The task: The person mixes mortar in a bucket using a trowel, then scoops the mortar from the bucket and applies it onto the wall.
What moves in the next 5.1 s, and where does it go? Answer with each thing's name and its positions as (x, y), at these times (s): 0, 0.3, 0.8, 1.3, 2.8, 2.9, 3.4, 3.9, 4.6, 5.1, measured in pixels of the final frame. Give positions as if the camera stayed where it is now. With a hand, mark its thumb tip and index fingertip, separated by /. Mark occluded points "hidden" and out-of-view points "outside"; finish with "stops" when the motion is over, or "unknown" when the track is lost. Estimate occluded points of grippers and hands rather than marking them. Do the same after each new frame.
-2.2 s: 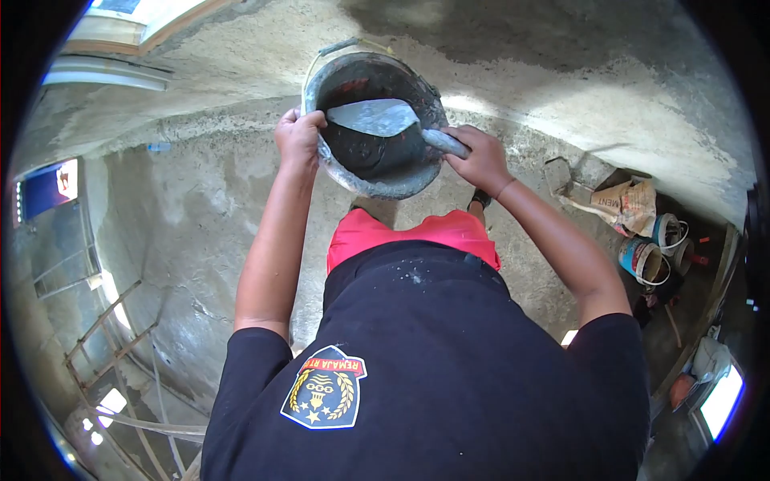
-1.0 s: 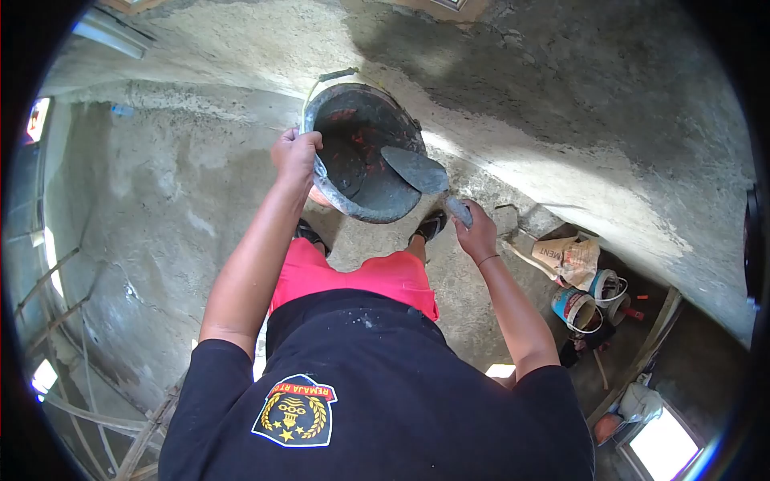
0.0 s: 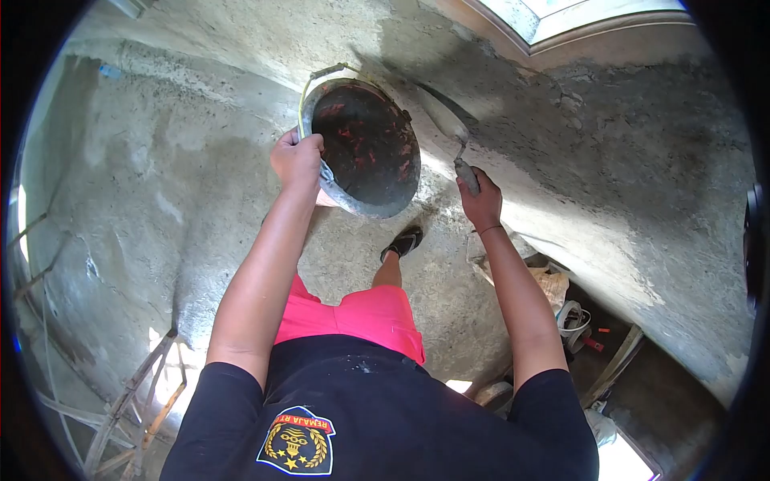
mortar-coated bucket: (360, 147) (355, 142) (348, 143) (348, 149) (324, 162) (323, 165) (329, 196) (327, 218) (343, 211) (352, 214)
pointed steel trowel: (452, 130) (457, 125) (457, 134) (459, 142) (470, 169) (465, 188) (426, 181) (480, 143) (460, 178) (427, 210)
left hand: (318, 141)/(315, 139) (314, 136)/(310, 133) (308, 137)/(306, 133) (305, 144)/(303, 140) (270, 153)/(267, 149) (266, 153)/(264, 146) (282, 126)/(279, 113) (277, 106)/(266, 87) (301, 104)/(302, 87) (310, 119)/(310, 101)
right hand: (459, 180)/(468, 170) (466, 170)/(474, 159) (469, 184)/(478, 172) (466, 188)/(477, 175) (478, 213)/(486, 199) (479, 220)/(488, 199) (526, 196)/(511, 180) (616, 158)/(588, 131) (571, 203)/(539, 185) (530, 230)/(499, 214)

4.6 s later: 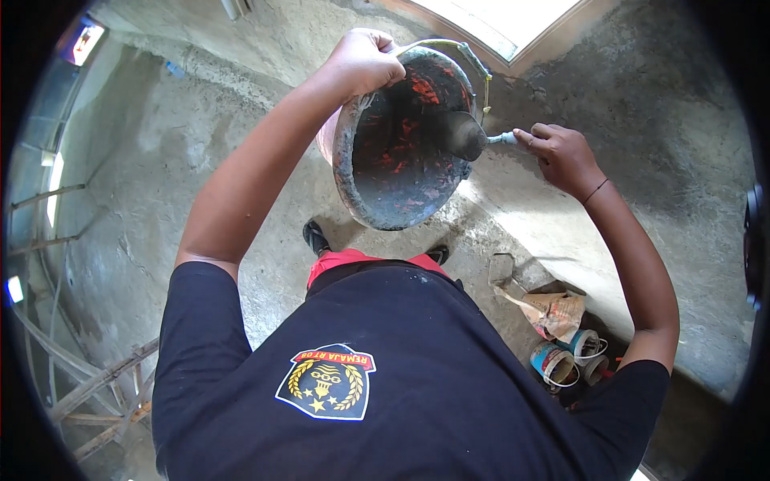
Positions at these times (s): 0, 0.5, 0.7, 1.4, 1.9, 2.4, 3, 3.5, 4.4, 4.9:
mortar-coated bucket: (403, 137) (408, 139) (402, 139) (380, 139) (403, 147) (422, 138) (416, 132) (426, 145) (430, 165) (425, 167)
pointed steel trowel: (469, 136) (451, 163) (441, 172) (413, 188) (433, 154) (423, 172) (430, 180) (447, 194) (468, 204) (470, 197)
left hand: (390, 78)/(391, 71) (393, 85)/(394, 77) (384, 87)/(383, 81) (348, 95)/(340, 94) (391, 98)/(387, 93) (402, 95)/(400, 89) (379, 91)/(374, 85) (390, 109)/(383, 104) (396, 135)/(394, 129) (389, 148)/(385, 146)
right hand: (542, 148)/(517, 137) (521, 178)/(497, 164) (511, 188)/(486, 170) (472, 216)/(456, 191) (489, 176)/(470, 159) (478, 200)/(460, 178) (472, 237)/(470, 208) (471, 250)/(477, 230) (480, 253)/(487, 240) (486, 238)/(497, 225)

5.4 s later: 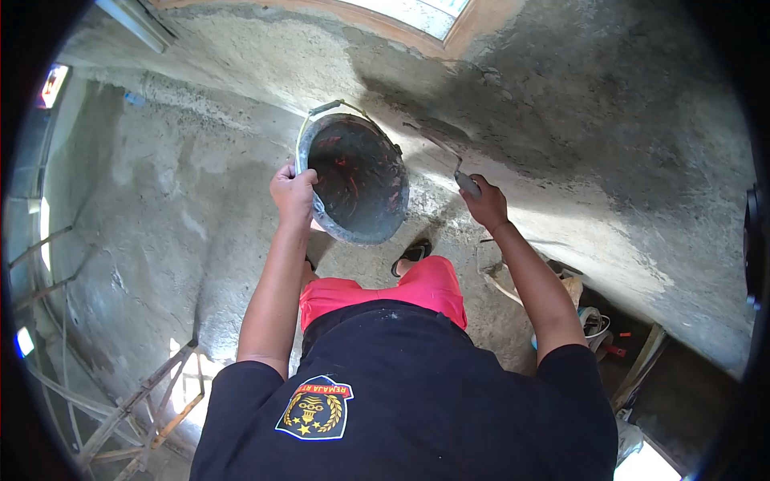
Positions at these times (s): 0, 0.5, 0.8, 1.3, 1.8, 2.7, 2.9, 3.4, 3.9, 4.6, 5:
mortar-coated bucket: (354, 178) (342, 183) (340, 189) (338, 194) (335, 195) (329, 197) (325, 198) (296, 190) (232, 173) (240, 163) (262, 165)
pointed steel trowel: (444, 150) (441, 141) (434, 153) (435, 149) (439, 139) (444, 147) (444, 144) (429, 140) (420, 141) (440, 147) (434, 144)
left hand: (312, 175)/(308, 176) (304, 180)/(300, 180) (301, 186)/(299, 183) (300, 191)/(300, 188) (298, 191)/(298, 187) (290, 195)/(289, 180) (287, 194)/(286, 179) (257, 191)/(255, 185) (200, 173)/(198, 171) (194, 167)/(194, 158) (214, 163)/(212, 156)
right hand: (462, 191)/(469, 178) (454, 176)/(464, 168) (450, 189)/(459, 179) (451, 183)/(460, 173) (453, 176)/(463, 168) (459, 180)/(469, 172) (458, 175)/(468, 167) (447, 174)/(461, 165) (432, 174)/(449, 171) (453, 176)/(463, 173) (444, 178)/(456, 176)

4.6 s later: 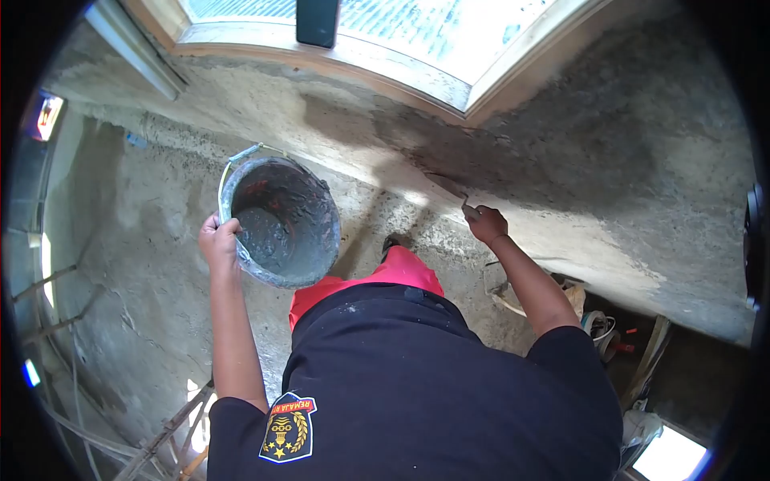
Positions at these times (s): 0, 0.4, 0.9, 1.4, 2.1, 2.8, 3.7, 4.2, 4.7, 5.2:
mortar-coated bucket: (280, 220) (305, 223) (305, 235) (302, 233) (292, 223) (275, 223) (286, 214) (283, 208) (291, 199) (296, 191)
pointed steel trowel: (452, 191) (447, 189) (447, 195) (453, 184) (333, 221) (306, 207) (279, 231) (330, 216) (357, 206) (361, 201)
left hand: (235, 225)/(234, 216) (257, 222)/(256, 215) (260, 233)/(258, 225) (257, 228)/(256, 220) (248, 211)/(249, 195) (236, 212)/(228, 212) (240, 212)/(233, 213) (237, 204)/(233, 200) (241, 198)/(237, 192) (250, 192)/(245, 189)
right hand: (466, 216)/(473, 212) (459, 219)/(467, 216) (461, 223)/(469, 219) (467, 213)/(474, 209) (389, 229)/(384, 220) (360, 203)/(349, 198) (329, 241)/(322, 222) (373, 255)/(376, 235) (400, 240)/(402, 222) (405, 227)/(406, 208)

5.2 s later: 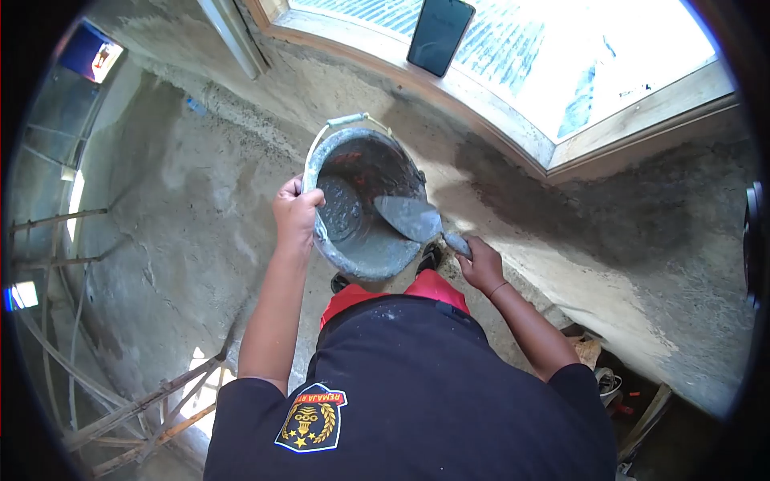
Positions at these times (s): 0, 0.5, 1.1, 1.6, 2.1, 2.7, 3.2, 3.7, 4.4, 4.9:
mortar-coated bucket: (367, 203) (372, 204) (382, 206) (381, 204) (378, 195) (375, 190) (372, 194) (368, 199) (355, 213) (343, 217)
pointed steel trowel: (421, 224) (431, 223) (441, 221) (445, 213) (469, 194) (476, 175) (478, 173) (465, 181) (483, 185) (483, 189)
left hand: (319, 194)/(315, 190) (327, 191)/(325, 184) (337, 194)/(333, 191) (339, 192)/(337, 185) (335, 186)/(330, 181) (336, 182)/(330, 179) (334, 187)/(327, 187) (328, 194)/(323, 192) (315, 203)/(311, 199) (304, 208)/(299, 207)
right hand: (458, 258)/(463, 240) (461, 263)/(469, 246) (468, 262)/(476, 246) (470, 255)/(479, 238) (480, 242)/(490, 230) (484, 226)/(494, 213) (487, 220)/(495, 211) (475, 228)/(483, 224) (492, 226)/(504, 219) (494, 230)/(505, 222)

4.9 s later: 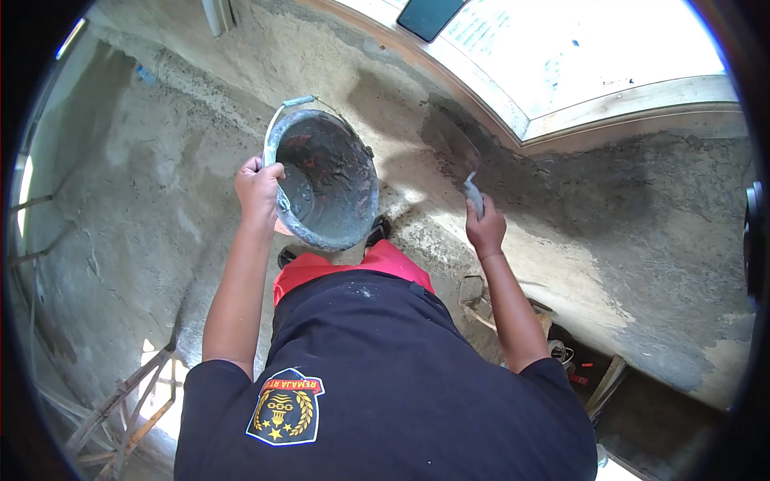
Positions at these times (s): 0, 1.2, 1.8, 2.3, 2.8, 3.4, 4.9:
mortar-coated bucket: (322, 179) (312, 189) (315, 191) (316, 185) (317, 184) (315, 187) (309, 187)
pointed steel trowel: (460, 160) (473, 145) (476, 162) (477, 166) (466, 161) (465, 157) (358, 190)
left hand: (280, 169)/(274, 167) (269, 182)/(263, 182) (273, 184)/(268, 185) (272, 176)/(268, 173) (272, 175)/(267, 173) (271, 173)/(268, 168) (290, 143)/(298, 128)
right hand: (470, 198)/(479, 192) (481, 193)/(489, 188) (484, 202)/(493, 198) (485, 202)/(493, 198) (477, 200)/(485, 193) (466, 200)/(477, 197) (419, 200)/(402, 186)

